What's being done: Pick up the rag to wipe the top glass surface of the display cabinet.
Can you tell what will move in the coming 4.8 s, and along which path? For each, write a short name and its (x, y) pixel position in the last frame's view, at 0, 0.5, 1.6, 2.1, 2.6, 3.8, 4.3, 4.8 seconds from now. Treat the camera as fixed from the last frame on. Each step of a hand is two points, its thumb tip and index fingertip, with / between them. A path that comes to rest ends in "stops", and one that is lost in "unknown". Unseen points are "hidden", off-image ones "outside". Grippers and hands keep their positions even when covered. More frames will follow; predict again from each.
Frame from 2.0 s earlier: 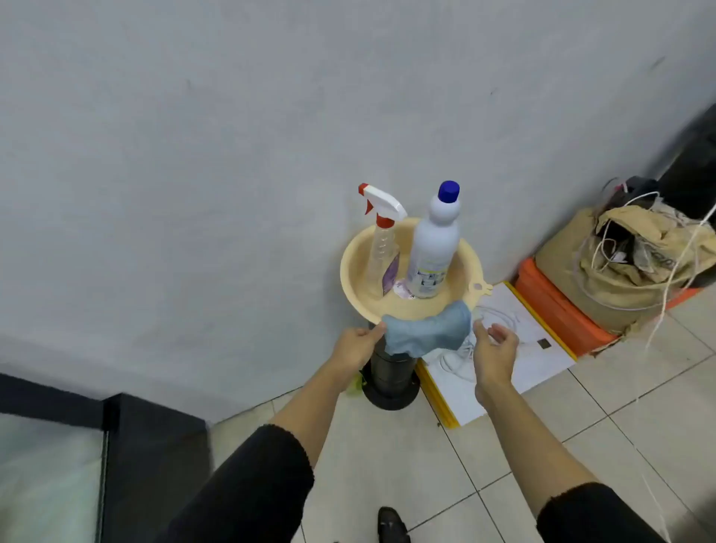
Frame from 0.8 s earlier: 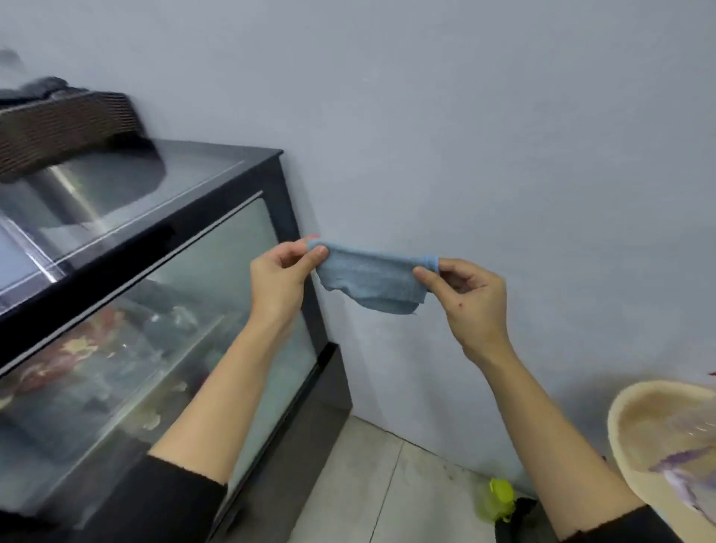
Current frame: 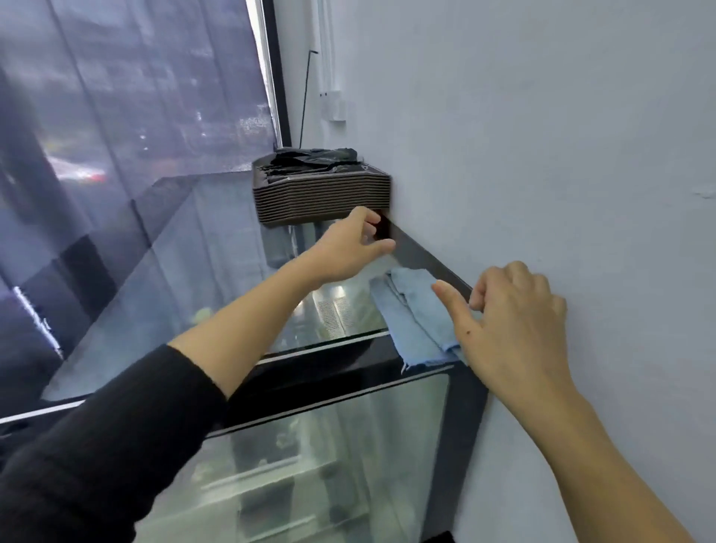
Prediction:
light blue rag: (423, 317) (386, 274) (312, 261) (296, 248) (314, 261) (191, 327) (215, 319) (193, 348)
left hand: (394, 244)/(378, 222) (262, 307)/(261, 287) (215, 275)/(199, 262) (217, 274)/(202, 258) (75, 320)/(82, 312) outside outside (2, 315)/(43, 302)
right hand: (442, 281)/(479, 307) (368, 264)/(384, 249) (293, 256)/(306, 244) (277, 242)/(296, 227) (299, 259)/(305, 242) (161, 322)/(193, 289) (187, 305)/(230, 288) (159, 333)/(210, 306)

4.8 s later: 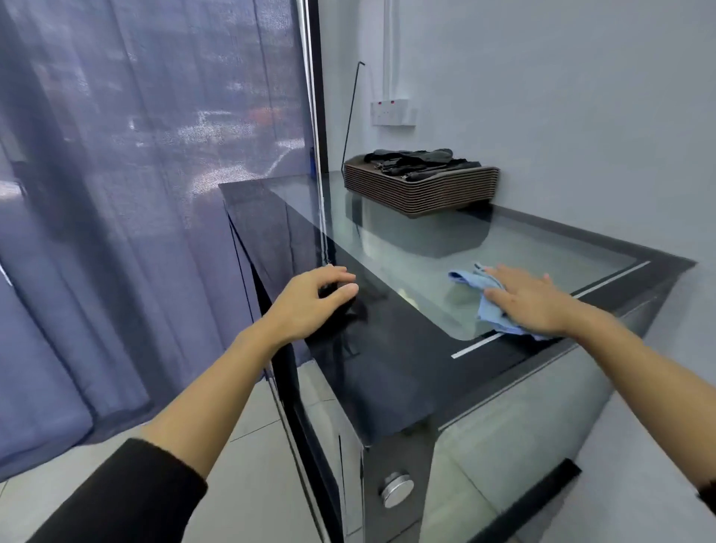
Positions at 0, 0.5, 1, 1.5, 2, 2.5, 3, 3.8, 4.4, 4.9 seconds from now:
light blue rag: (498, 300) (442, 350) (371, 357) (356, 300) (399, 284) (387, 279) (423, 258) (391, 233) (319, 231) (297, 223)
left hand: (358, 287)/(359, 278) (328, 265)/(344, 258) (347, 261)/(370, 251) (347, 253)/(365, 248) (329, 223)/(336, 227) (339, 224)/(357, 219) (343, 226)/(361, 220) (359, 213)/(375, 207) (262, 203)/(288, 202) (267, 204)/(288, 201)
right hand: (487, 288)/(478, 271) (435, 346)/(423, 309) (359, 340)/(396, 309) (343, 282)/(382, 271) (382, 265)/(425, 261) (372, 259)/(416, 259) (414, 245)/(441, 243) (380, 226)/(403, 216) (310, 222)/(335, 216) (289, 214)/(312, 210)

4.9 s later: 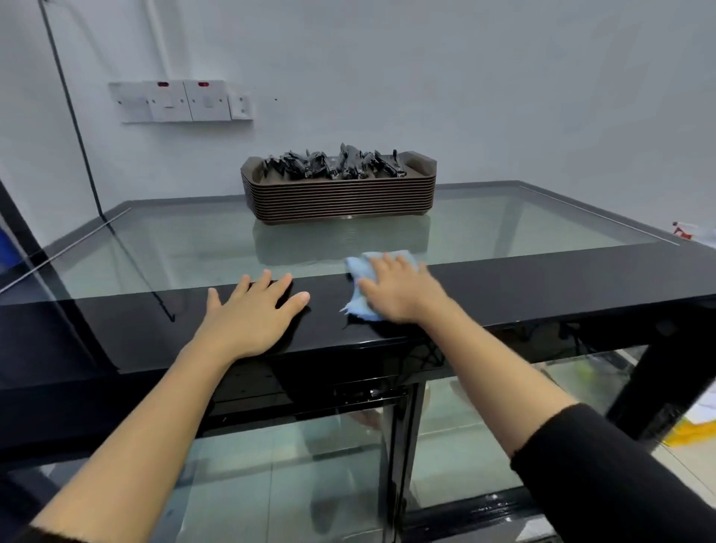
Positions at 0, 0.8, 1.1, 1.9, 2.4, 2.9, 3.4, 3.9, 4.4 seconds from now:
light blue rag: (377, 284) (382, 282) (367, 240) (356, 258) (299, 310) (166, 303) (146, 253) (223, 202) (128, 217)
left hand: (303, 292)/(290, 272) (254, 258)/(256, 258) (217, 255)/(209, 243) (229, 263)/(219, 249) (102, 302)/(126, 280) (108, 256)/(120, 254) (112, 233)/(123, 228) (99, 237)/(102, 225) (66, 249)/(71, 236)
right hand: (365, 278)/(371, 255) (381, 273)/(371, 254) (369, 239)/(377, 228) (349, 255)/(354, 240) (290, 302)/(297, 277) (155, 293)/(165, 265) (133, 249)/(143, 229) (220, 204)/(244, 192) (116, 213)/(122, 203)

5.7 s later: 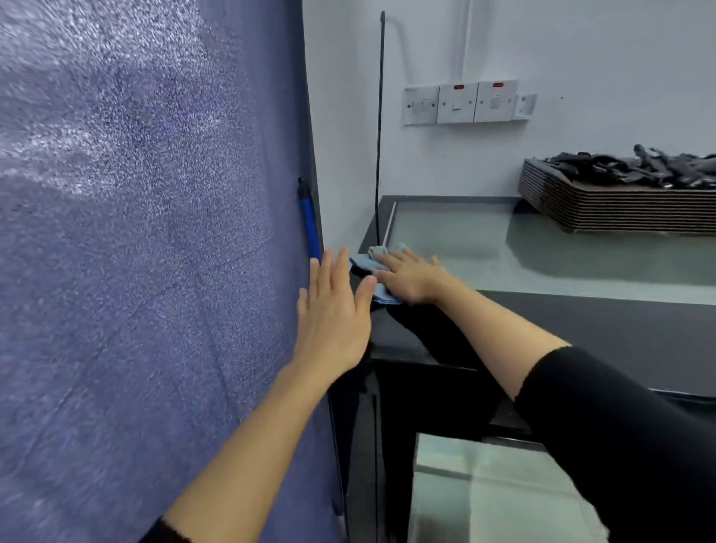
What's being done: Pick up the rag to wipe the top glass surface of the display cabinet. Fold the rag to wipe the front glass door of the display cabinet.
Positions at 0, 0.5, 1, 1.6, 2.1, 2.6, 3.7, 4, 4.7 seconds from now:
light blue rag: (384, 274) (459, 345) (545, 346) outside outside outside outside outside outside
left hand: (369, 276)/(343, 243) (379, 282)/(354, 267) (510, 268)/(488, 258) (671, 265)/(670, 302) outside/(712, 307) outside outside outside (578, 540)/outside
right hand: (379, 269)/(374, 249) (462, 331)/(450, 299) (547, 327)/(532, 296) outside outside outside outside outside outside/(636, 540)

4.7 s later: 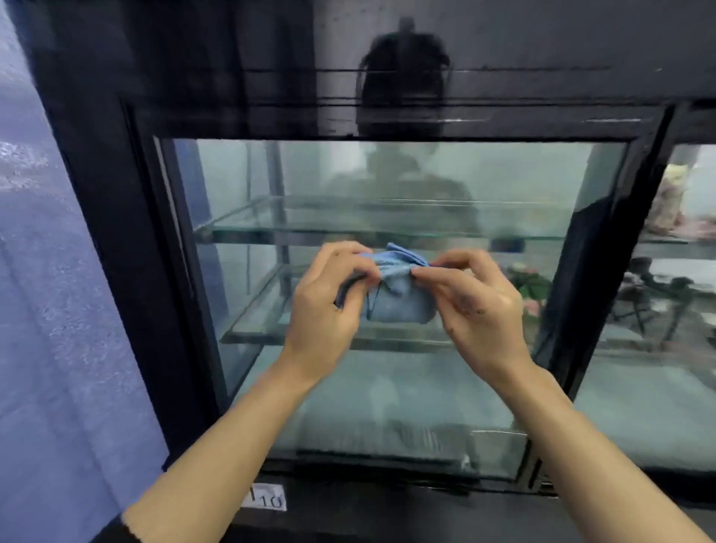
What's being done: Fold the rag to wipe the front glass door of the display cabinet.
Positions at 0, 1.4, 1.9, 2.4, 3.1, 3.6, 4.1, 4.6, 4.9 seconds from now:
light blue rag: (394, 286) (249, 173) (215, 195) (287, 342) (398, 247) (441, 411) (475, 358) (366, 404) (254, 448)
left hand: (360, 278)/(370, 274) (287, 174)/(227, 127) (262, 200)/(190, 155) (323, 355)/(289, 308) (422, 280)/(425, 220) (431, 434)/(467, 409) (503, 397)/(499, 349) (400, 419)/(369, 383) (281, 451)/(253, 422)
right hand: (437, 276)/(420, 267) (513, 285)/(553, 238) (515, 300)/(562, 258) (514, 299)/(557, 255) (530, 304)/(582, 255) (548, 327)/(591, 277) (545, 401)/(571, 358) (438, 471)/(468, 429) (437, 473)/(466, 430)

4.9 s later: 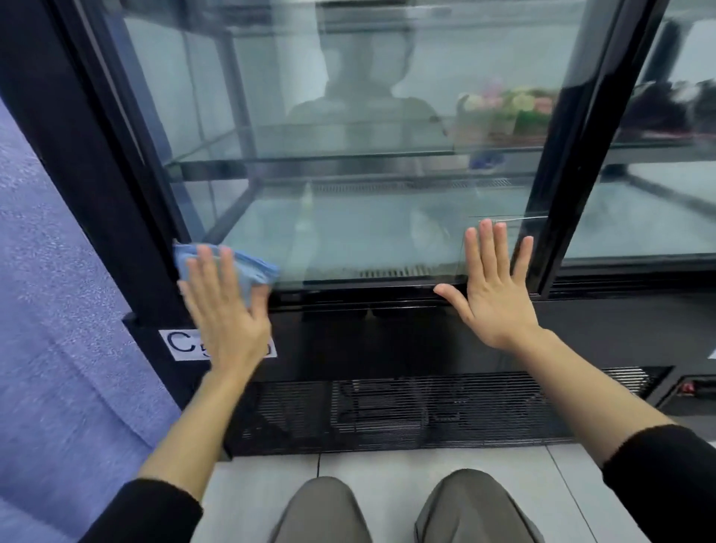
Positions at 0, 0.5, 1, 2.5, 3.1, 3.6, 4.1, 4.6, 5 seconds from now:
light blue rag: (224, 275) (357, 188) (654, 15) outside outside outside outside (657, 170) (697, 209)
left hand: (258, 280)/(218, 246) (401, 199)/(363, 155) (691, 65)/outside outside outside outside outside (678, 176)/(662, 134) outside
right hand: (440, 285)/(473, 228) (464, 275)/(483, 228) outside outside outside outside outside outside outside

